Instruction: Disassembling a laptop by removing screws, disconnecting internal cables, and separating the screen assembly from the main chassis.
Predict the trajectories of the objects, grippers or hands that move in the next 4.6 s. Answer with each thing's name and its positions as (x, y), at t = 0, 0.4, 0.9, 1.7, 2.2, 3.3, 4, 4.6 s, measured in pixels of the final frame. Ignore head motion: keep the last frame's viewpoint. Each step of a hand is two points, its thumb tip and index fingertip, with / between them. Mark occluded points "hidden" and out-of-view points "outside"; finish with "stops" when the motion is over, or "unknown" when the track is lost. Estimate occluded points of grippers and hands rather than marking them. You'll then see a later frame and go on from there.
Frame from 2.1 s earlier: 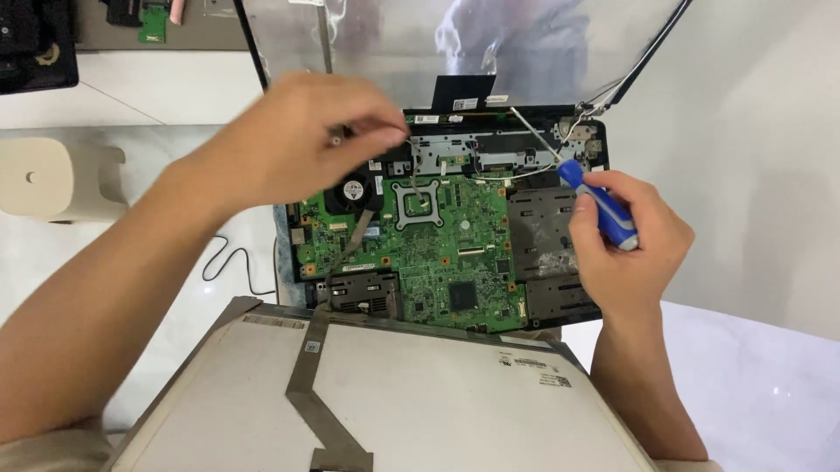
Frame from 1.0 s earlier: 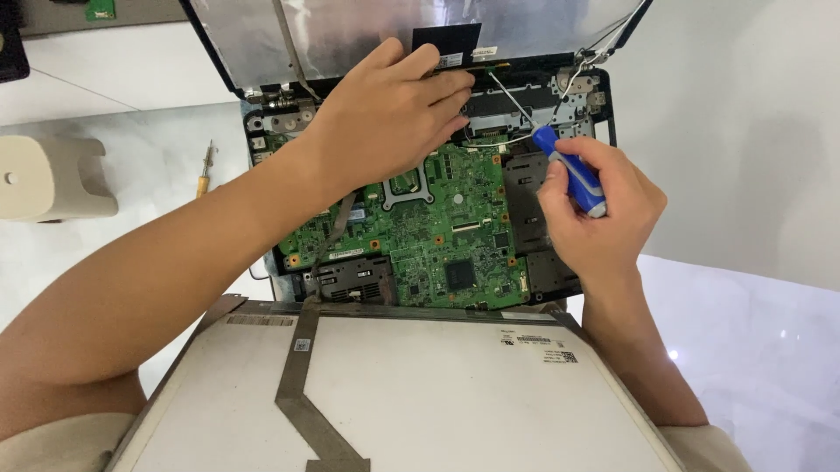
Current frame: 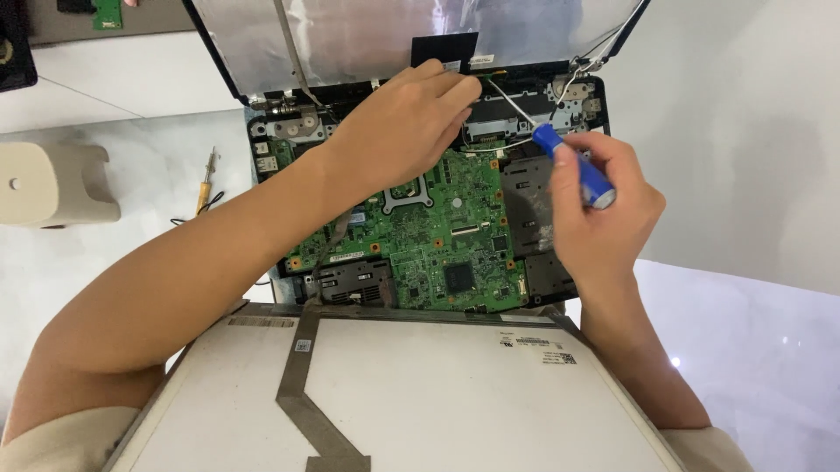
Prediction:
blue-handled screwdriver: (562, 152) (539, 157) (536, 157) (537, 154) (539, 159) (630, 126) (649, 126) (458, 151)
left hand: (467, 111)/(461, 108) (461, 110)/(478, 91) (465, 120)/(502, 87) (440, 97)/(480, 70) (450, 94)/(480, 74) (478, 77)/(486, 82) (465, 82)/(476, 88) (317, 15)/outside
right hand: (564, 152)/(566, 144) (524, 178)/(536, 152) (527, 171)/(542, 133) (529, 182)/(548, 143) (515, 175)/(533, 152) (635, 128)/(636, 114) (661, 129)/(660, 119) (446, 183)/(441, 157)

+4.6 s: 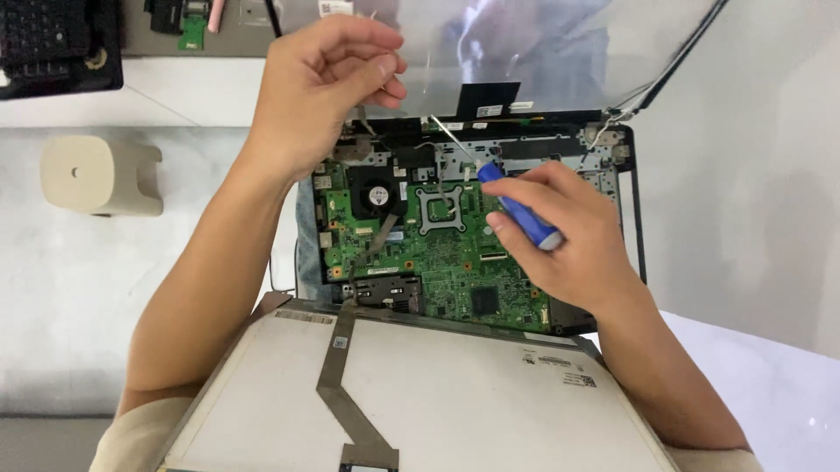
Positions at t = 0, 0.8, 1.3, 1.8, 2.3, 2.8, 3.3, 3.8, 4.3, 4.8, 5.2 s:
blue-handled screwdriver: (504, 189) (489, 207) (473, 241) (491, 198) (468, 204) (465, 201) (460, 204) (447, 201) stops
left hand: (394, 66)/(398, 44) (225, 51)/(214, 54) (246, 34)/(245, 34) unknown
right hand: (491, 216)/(488, 192) (487, 229)/(479, 212) (480, 276)/(462, 249) (491, 214)/(479, 204) (465, 216)/(454, 210) (462, 214)/(450, 208) (455, 220)/(445, 210) (453, 245)/(455, 234) (433, 279)/(422, 225) (431, 265)/(420, 236) (436, 261)/(422, 242)

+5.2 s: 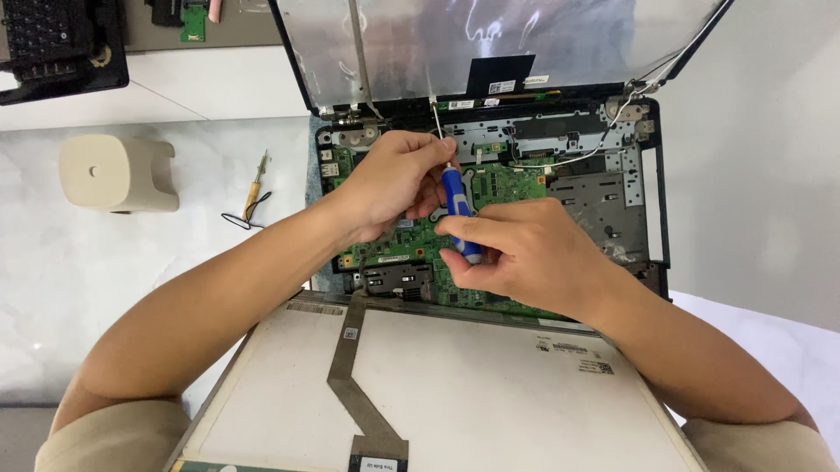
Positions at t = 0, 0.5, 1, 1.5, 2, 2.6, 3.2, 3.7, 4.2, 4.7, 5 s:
blue-handled screwdriver: (454, 189) (453, 195) (456, 198) (452, 197) (453, 194) (445, 197) (439, 193) stops
left hand: (450, 143)/(464, 173) (456, 148)/(457, 186) (464, 172)/(465, 188) (465, 184)/(464, 171) (454, 180)/(458, 150) (449, 146)/(449, 158) (432, 137)/(448, 167) (435, 134)/(444, 172) (437, 136)/(438, 174) (442, 139)/(434, 166) (435, 138)/(440, 168)
right hand: (449, 252)/(434, 232) (445, 255)/(433, 236) (447, 252)/(434, 232) (435, 260)/(441, 223) (433, 271)/(432, 224) (444, 266)/(422, 227) (435, 289)/(402, 233) (430, 285)/(408, 226) (433, 280)/(409, 225) (433, 279)/(408, 228) (434, 279)/(410, 213)

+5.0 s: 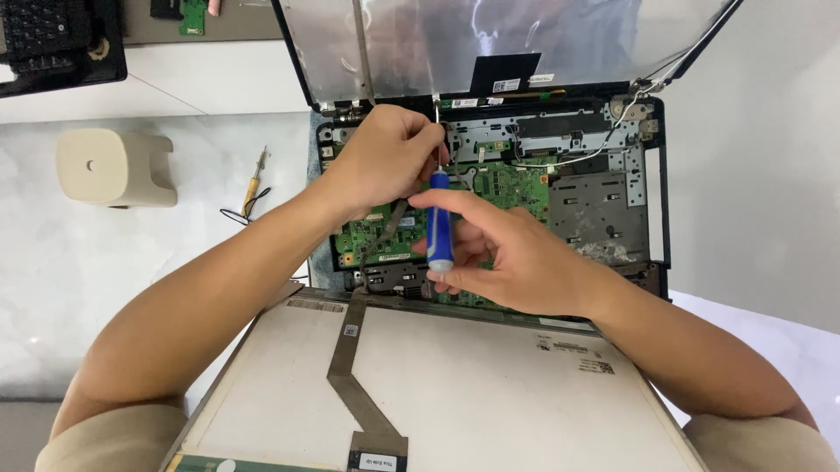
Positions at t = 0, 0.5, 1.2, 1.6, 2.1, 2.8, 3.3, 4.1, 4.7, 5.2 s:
blue-handled screwdriver: (440, 189) (440, 188) (424, 200) (439, 237) (446, 216) (450, 221) (448, 219) (436, 230) (414, 230) (415, 235)
left hand: (440, 133)/(444, 164) (446, 132)/(445, 160) (444, 126)/(438, 151) (453, 156)/(439, 151) (463, 229)/(443, 208) (458, 224)/(442, 216) (457, 221)/(443, 217) (491, 190)/(500, 183) (464, 173)/(463, 175) (197, 15)/(196, 13)
right hand: (438, 277)/(414, 210) (444, 271)/(416, 201) (445, 254)/(424, 229) (460, 217)/(442, 210) (575, 154)/(563, 156) (537, 190)/(532, 192) (526, 196)/(522, 181) (501, 176)/(503, 183) (477, 152)/(486, 142) (438, 243)/(426, 229)

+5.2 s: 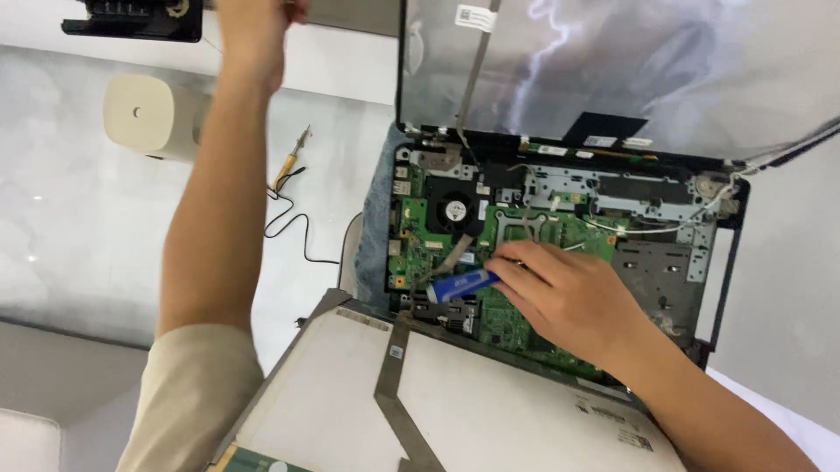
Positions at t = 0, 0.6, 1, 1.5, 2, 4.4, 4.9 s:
blue-handled screwdriver: (486, 277) (522, 341) (512, 360) (588, 291) (714, 319) (676, 350) hidden
LCD screen panel: (453, 420) (453, 420) (453, 420) (492, 445) (496, 429) hidden (493, 137)
narrow orange inverter board: (593, 153) (593, 153) (593, 153) (593, 153) (593, 153) (620, 190) (653, 285)
left hand: outside outside outside outside/(401, 449) outside/(378, 423) unknown
right hand: (500, 283)/(491, 268) (507, 371)/(481, 372) (520, 382)/(500, 360) (582, 301)/(576, 290) (693, 317)/(691, 293) (637, 219)/(616, 200) (560, 287)/(583, 312)

